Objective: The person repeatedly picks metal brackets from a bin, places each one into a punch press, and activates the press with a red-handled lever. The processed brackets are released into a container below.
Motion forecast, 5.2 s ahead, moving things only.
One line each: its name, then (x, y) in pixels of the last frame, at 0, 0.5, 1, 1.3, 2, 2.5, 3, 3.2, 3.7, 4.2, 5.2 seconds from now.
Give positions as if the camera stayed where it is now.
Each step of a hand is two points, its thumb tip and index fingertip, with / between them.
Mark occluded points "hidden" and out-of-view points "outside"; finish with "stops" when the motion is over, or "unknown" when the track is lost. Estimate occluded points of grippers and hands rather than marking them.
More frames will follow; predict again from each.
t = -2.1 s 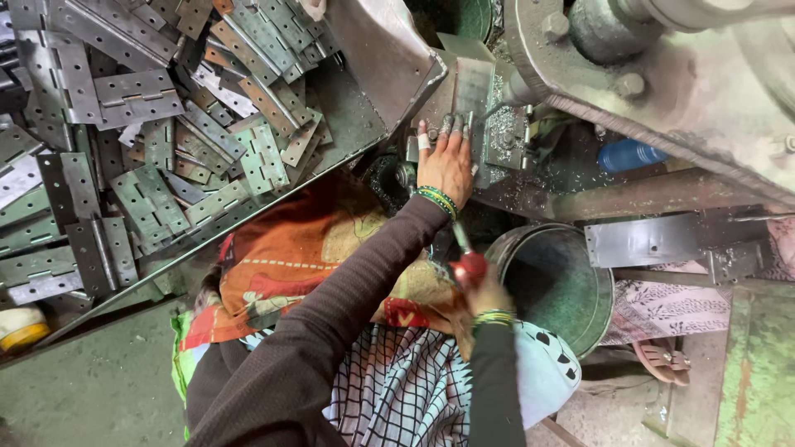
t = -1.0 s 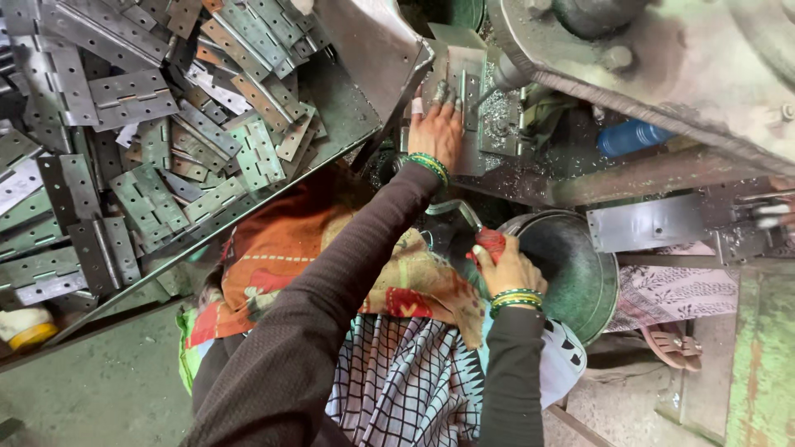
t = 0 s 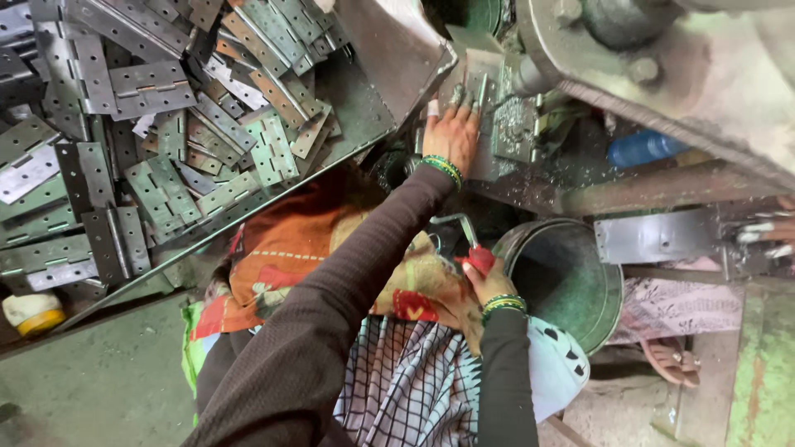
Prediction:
red-handled lever: (478, 260) (473, 261) (485, 253) (465, 254) (465, 257) (486, 255) (494, 253) (477, 260) (485, 257) (498, 245) (477, 261)
metal hinge bracket: (477, 102) (476, 89) (470, 149) (464, 159) (457, 148) (466, 140) (469, 134) (470, 130) stops
left hand: (468, 127)/(475, 104) (472, 112)/(474, 87) (468, 193)/(465, 150) (454, 168)/(475, 157) (477, 184)/(476, 146) (467, 175)/(463, 136) (469, 164)/(466, 134) (469, 158)/(468, 127) (469, 169)/(460, 133) (469, 169)/(466, 138) (466, 163)/(469, 134)
right hand: (464, 262)/(497, 255) (461, 266)/(490, 261) (470, 260)/(500, 256) (453, 263)/(479, 255) (451, 267)/(479, 258) (471, 268)/(503, 260) (480, 262)/(513, 257) (462, 263)/(493, 260) (472, 261)/(500, 258) (489, 255)/(519, 250) (463, 266)/(493, 257)

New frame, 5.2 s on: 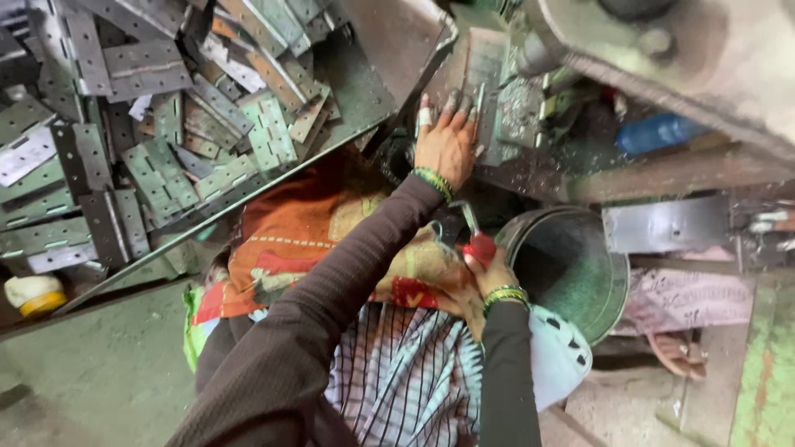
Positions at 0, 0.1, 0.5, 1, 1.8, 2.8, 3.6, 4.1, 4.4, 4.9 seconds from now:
red-handled lever: (481, 250) (496, 242) (481, 247) (488, 247) (480, 249) (495, 242) (483, 245) (484, 246) (480, 250) (476, 249)
metal hinge bracket: (476, 112) (476, 109) (479, 100) (478, 101) (482, 84) (485, 51) hidden hidden hidden hidden
metal hinge bracket: (227, 179) (227, 179) (227, 179) (227, 179) (227, 179) (227, 179) (231, 171) (236, 164) (269, 147) (476, 122)
left hand: (470, 148)/(474, 119) (476, 141)/(475, 105) (468, 132)/(472, 113) (468, 132)/(473, 109) (476, 119)/(480, 92) (479, 119)/(475, 85) (245, 180)/(229, 142) (245, 172)/(242, 142) (279, 159)/(270, 139) (448, 151)/(465, 143)
right hand: (466, 255)/(497, 246) (482, 253)/(514, 240) (466, 252)/(494, 250) (476, 250)/(501, 244) (464, 253)/(492, 251) (482, 253)/(515, 244) (465, 250)/(497, 246) (466, 253)/(498, 248) (462, 255)/(494, 246) (459, 256)/(490, 252)

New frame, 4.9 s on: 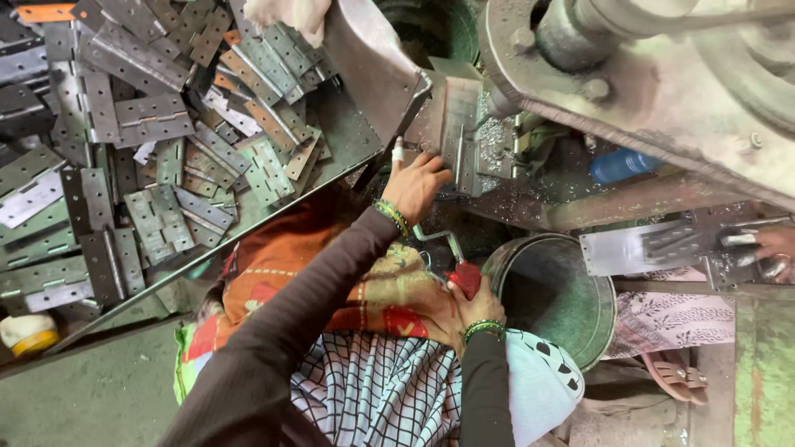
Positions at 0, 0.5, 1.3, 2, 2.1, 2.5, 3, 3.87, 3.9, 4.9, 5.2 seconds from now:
red-handled lever: (466, 278) (487, 273) (473, 279) (470, 280) (472, 280) (477, 279) (490, 269) (463, 277) (462, 276) (467, 276) (481, 271)
metal hinge bracket: (457, 158) (459, 145) (463, 133) (464, 129) (464, 127) (463, 116) (464, 108) (454, 176) (454, 175) (455, 161) (454, 158)
left hand: (434, 185)/(449, 178) (458, 187)/(454, 157) (459, 170)/(462, 144) (456, 166)/(457, 146) (458, 163)/(460, 138) (456, 151)/(459, 134) (461, 139)/(462, 127) (446, 204)/(456, 181) (445, 200)/(456, 183) (455, 193)/(450, 160) (457, 195)/(451, 153)
right hand: (450, 286)/(480, 281) (476, 284)/(505, 278) (460, 282)/(488, 272) (457, 286)/(485, 279) (459, 282)/(488, 274) (465, 281)/(493, 275) (483, 281)/(511, 277) (451, 284)/(480, 274) (449, 284)/(477, 274) (455, 285)/(484, 274) (469, 280)/(498, 277)

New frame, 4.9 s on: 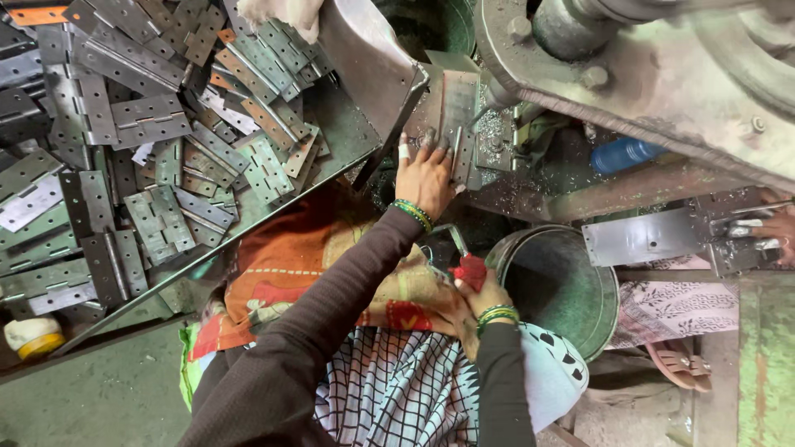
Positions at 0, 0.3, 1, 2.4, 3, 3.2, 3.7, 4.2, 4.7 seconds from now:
metal hinge bracket: (455, 155) (453, 152) (453, 147) (458, 116) (458, 106) (458, 88) hidden hidden hidden
left hand: (456, 188)/(450, 155) (457, 189)/(450, 147) (449, 173)/(449, 154) (447, 158)/(453, 136) (447, 155)/(450, 138) (460, 143)/(454, 115) (371, 188)/(381, 157) (274, 178)/(252, 145) (275, 189)/(271, 178)

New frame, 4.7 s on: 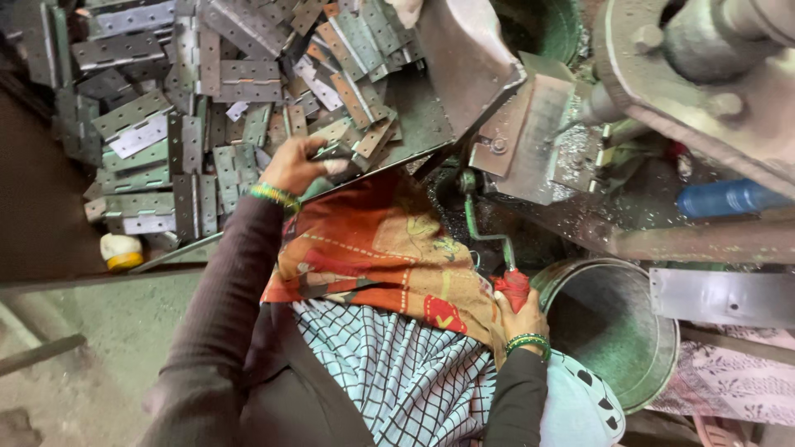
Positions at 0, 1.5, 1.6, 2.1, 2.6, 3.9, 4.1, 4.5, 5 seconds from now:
red-handled lever: (513, 287) (511, 291) (520, 291) (514, 288) (511, 288) (508, 291) (529, 285) (508, 288) (505, 286)
metal hinge bracket: (333, 143) (528, 155) (530, 153) (533, 140) (533, 143) (541, 115) (538, 118) (519, 187) (512, 161)
left hand: (342, 165)/(339, 153) (523, 181)/(529, 150) (525, 183)/(527, 150) (526, 167)/(530, 141) (523, 169)/(525, 149) (531, 139)/(539, 115) (531, 144)/(538, 112) (498, 207)/(520, 183) (536, 165)/(543, 145)
right hand: (497, 295)/(527, 289) (499, 295)/(528, 293) (506, 300)/(539, 290) (500, 289)/(539, 282) (497, 288)/(524, 290) (496, 294)/(523, 293) (516, 295)/(546, 289) (495, 294)/(528, 282) (493, 297)/(524, 287)

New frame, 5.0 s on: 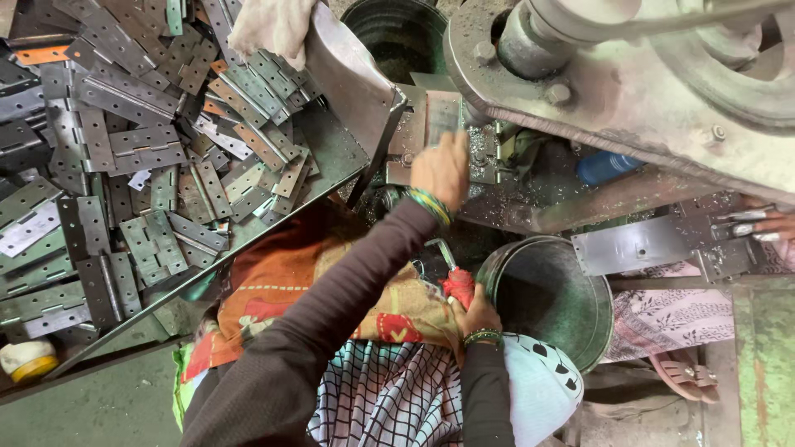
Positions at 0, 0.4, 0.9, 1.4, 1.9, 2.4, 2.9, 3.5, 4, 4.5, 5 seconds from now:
red-handled lever: (460, 286) (461, 287) (461, 288) (471, 283) (482, 275) (475, 283) (464, 288) (464, 287) stops
metal hinge bracket: (429, 170) (432, 177) (441, 164) (444, 167) (444, 155) (447, 148) (448, 137) (448, 122) hidden hidden hidden
metal hinge bracket: (251, 190) (251, 190) (251, 190) (251, 190) (251, 190) (251, 190) (251, 190) (251, 190) (251, 190) (256, 180) (269, 173)
left hand: (452, 169)/(453, 150) (445, 196)/(436, 160) (453, 189)/(440, 150) (437, 196)/(439, 172) (441, 182)/(442, 159) (442, 177)/(443, 153) (442, 167)/(444, 146) (438, 161)/(443, 143) (450, 176)/(446, 148) (285, 158)/(252, 161) (254, 154)/(242, 161)
right hand: (451, 298)/(477, 282) (453, 299)/(476, 288) (451, 292)/(478, 283) (460, 290)/(488, 281) (471, 285)/(499, 279) (464, 291)/(491, 280) (454, 290)/(478, 282) (452, 291)/(481, 281) (451, 284)/(476, 272) (449, 286)/(475, 274) (448, 289)/(474, 278)

